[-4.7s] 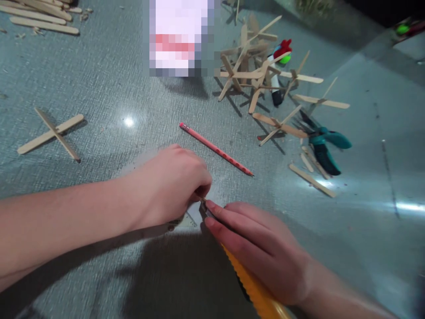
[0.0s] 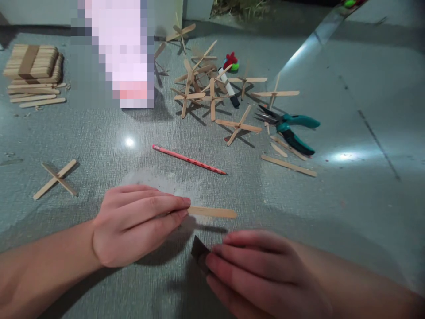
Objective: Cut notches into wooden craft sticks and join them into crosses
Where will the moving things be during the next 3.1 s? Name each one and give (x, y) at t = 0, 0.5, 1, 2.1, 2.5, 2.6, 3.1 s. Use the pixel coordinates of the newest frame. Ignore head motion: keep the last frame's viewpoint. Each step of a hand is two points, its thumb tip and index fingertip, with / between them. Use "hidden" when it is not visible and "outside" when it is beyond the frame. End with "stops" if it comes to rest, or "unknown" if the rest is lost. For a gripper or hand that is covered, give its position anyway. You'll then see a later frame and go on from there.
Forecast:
yellow and black utility knife: (201, 253) (229, 263) (269, 278) (261, 245) (256, 239) (252, 247) (248, 271)
wooden craft stick: (196, 211) (196, 212) (192, 199) (187, 199) (187, 199) stops
left hand: (179, 220)/(184, 224) (183, 220)/(185, 222) (180, 198)/(189, 199) (179, 192)/(184, 199) (177, 192)/(184, 199) (177, 192)/(183, 200) (185, 197)/(184, 200)

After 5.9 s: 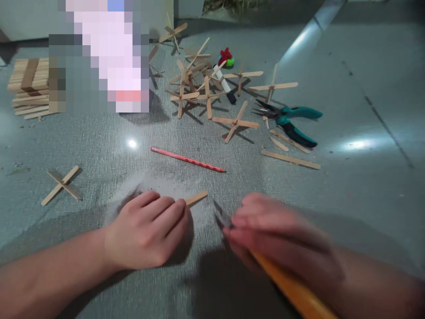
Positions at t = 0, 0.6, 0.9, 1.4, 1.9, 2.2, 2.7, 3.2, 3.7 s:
yellow and black utility knife: (282, 279) (292, 221) (285, 225) (264, 224) (252, 245) (245, 246) (240, 255) (249, 247) (232, 256)
wooden craft stick: (187, 203) (202, 196) (189, 210) (189, 214) (188, 216) stops
left hand: (185, 220)/(187, 215) (185, 200)/(201, 197) (190, 216)/(201, 202) (188, 225)/(207, 196) (189, 227)/(206, 197) (188, 227)/(206, 198) (187, 226)/(207, 199) (190, 226)/(207, 199) (191, 226)/(209, 200)
right hand: (227, 228)/(219, 231) (231, 201)/(224, 202) (224, 208)/(219, 212) (209, 214)/(202, 213) (204, 221)/(196, 222) (199, 223)/(194, 233) (195, 230)/(220, 253) (195, 215)/(220, 249) (191, 221)/(212, 252)

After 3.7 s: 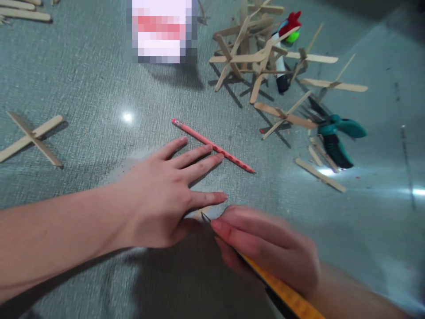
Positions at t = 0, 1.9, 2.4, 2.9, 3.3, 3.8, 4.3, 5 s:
yellow and black utility knife: (278, 290) (276, 291) (296, 282) (307, 285) (365, 286) (384, 277) (379, 282) (404, 270)
wooden craft stick: (197, 214) (198, 215) (198, 215) (199, 213) (204, 205) (212, 200) (215, 204) (216, 189)
left hand: (201, 225)/(229, 199) (197, 224)/(226, 198) (199, 225)/(226, 198) (198, 226)/(227, 195) (204, 222)/(216, 206) (211, 220)/(204, 210) (211, 215)/(211, 215) unknown
right hand: (215, 225)/(233, 268) (217, 228)/(235, 271) (226, 233)/(213, 236) (223, 224)/(217, 233) (247, 221)/(242, 224) (249, 213)/(248, 215) (242, 203)/(236, 199) (259, 200)/(254, 192)

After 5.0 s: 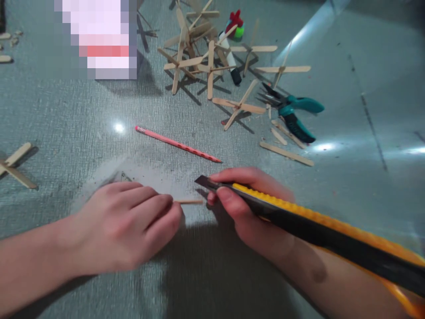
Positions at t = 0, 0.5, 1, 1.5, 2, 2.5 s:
yellow and black utility knife: (312, 229) (320, 227) (311, 231) (296, 250) (286, 245) (260, 258)
wooden craft stick: (178, 187) (175, 177) (169, 195) (178, 203) (174, 203) (172, 207)
right hand: (214, 190)/(208, 184) (247, 189)/(237, 181) (230, 198)/(224, 188) (210, 212)/(199, 212) (203, 209)/(195, 211) (189, 221)/(181, 223)

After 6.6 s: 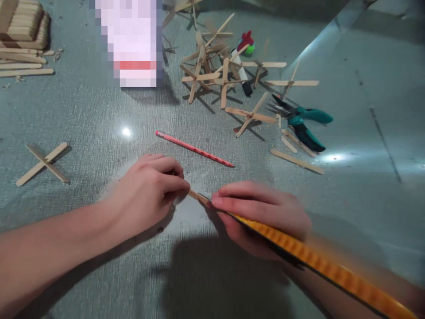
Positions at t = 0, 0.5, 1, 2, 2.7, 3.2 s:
yellow and black utility knife: (305, 258) (280, 253) (261, 263) (247, 283) (254, 294) (256, 292)
wooden craft stick: (192, 193) (191, 194) (191, 194) (197, 198) stops
left hand: (180, 188)/(190, 197) (181, 189)/(190, 197) (183, 189)/(188, 197) (187, 194)/(189, 202) (181, 193)/(191, 202) (182, 190)/(191, 200)
right hand: (224, 211)/(212, 210) (210, 209)/(200, 211) (206, 214)/(195, 215) (208, 228)/(201, 233) (206, 225)/(210, 238) (208, 226)/(207, 232)

